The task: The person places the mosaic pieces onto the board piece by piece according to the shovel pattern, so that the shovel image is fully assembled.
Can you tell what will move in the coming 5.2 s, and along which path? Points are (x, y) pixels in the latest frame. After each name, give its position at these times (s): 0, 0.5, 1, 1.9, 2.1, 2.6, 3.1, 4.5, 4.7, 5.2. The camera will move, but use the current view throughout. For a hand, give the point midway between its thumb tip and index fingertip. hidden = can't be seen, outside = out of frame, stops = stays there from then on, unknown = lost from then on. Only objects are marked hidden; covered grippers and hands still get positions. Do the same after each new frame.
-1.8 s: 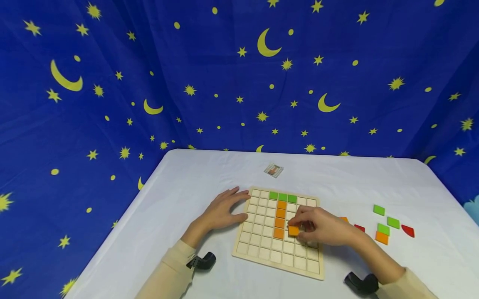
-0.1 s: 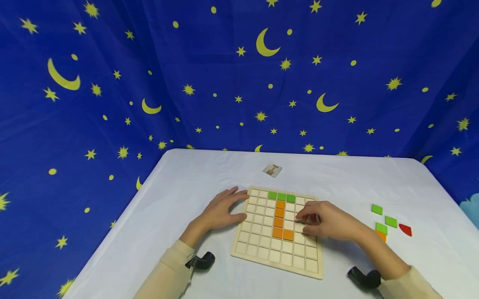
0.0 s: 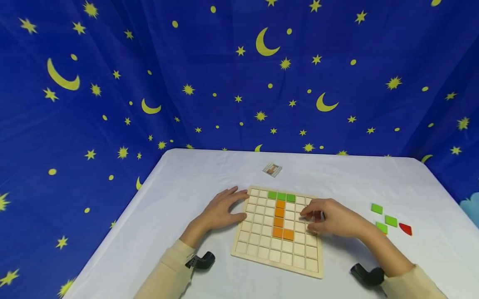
orange square tile: (342, 220) (342, 220) (342, 220) (336, 215) (332, 214) (323, 211) (315, 212) (283, 223) (279, 225) (272, 228)
right hand: (302, 222) (319, 212) (333, 214) (331, 216) (328, 215) (319, 213) (312, 213) (279, 224) (276, 226) (269, 230)

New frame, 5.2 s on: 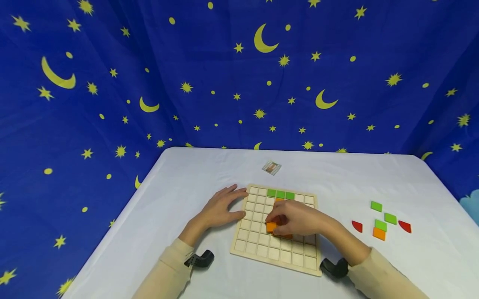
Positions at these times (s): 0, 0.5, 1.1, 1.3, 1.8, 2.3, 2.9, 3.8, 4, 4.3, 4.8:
right hand: (268, 229) (262, 230) (268, 225) (276, 224) (295, 217) (316, 212) (329, 207) (354, 202) (363, 201) (369, 205) (373, 209)

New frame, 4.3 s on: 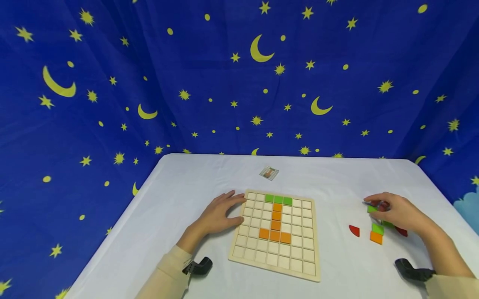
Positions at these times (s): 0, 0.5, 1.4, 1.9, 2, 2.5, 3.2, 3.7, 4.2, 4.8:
orange square tile: (376, 238) (376, 238) (376, 238) (376, 238) (376, 238) (377, 241) (370, 240) (367, 236) (355, 228) (330, 225)
right hand: (365, 209) (369, 212) (367, 213) (365, 217) (365, 220) (369, 237) (366, 240) (362, 238) (350, 228) (325, 227)

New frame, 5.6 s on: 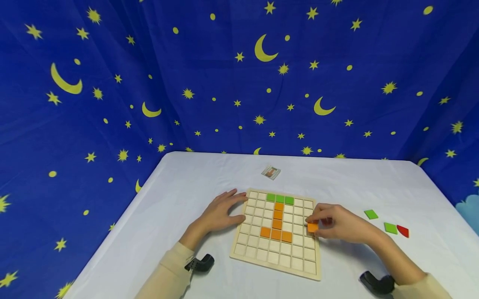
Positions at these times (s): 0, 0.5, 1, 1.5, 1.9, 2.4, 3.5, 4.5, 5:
orange square tile: (313, 228) (300, 230) (286, 233) (277, 241) (275, 245) stops
right hand: (307, 229) (294, 232) (281, 236) (272, 243) (270, 248) (270, 248) (298, 223) (347, 213) (362, 217)

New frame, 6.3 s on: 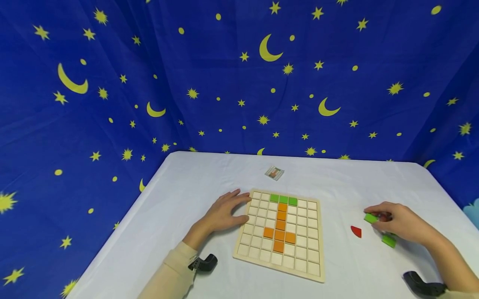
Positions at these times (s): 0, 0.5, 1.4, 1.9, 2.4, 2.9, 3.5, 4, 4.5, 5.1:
green square tile: (371, 218) (367, 218) (355, 220) (344, 223) (330, 225) (315, 227) (296, 229) (281, 235) (269, 241) (269, 244)
right hand: (366, 220) (362, 220) (349, 222) (339, 223) (325, 226) (310, 229) (292, 230) (276, 237) (264, 243) (263, 246)

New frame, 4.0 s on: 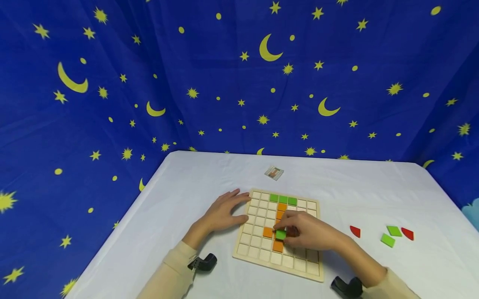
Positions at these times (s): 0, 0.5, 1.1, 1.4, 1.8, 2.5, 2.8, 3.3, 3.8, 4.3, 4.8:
green square tile: (281, 235) (269, 241) stops
right hand: (275, 236) (264, 242) (263, 245) (262, 245) (262, 246) (277, 238) (290, 233) (314, 229) (335, 229) (359, 229) (380, 240)

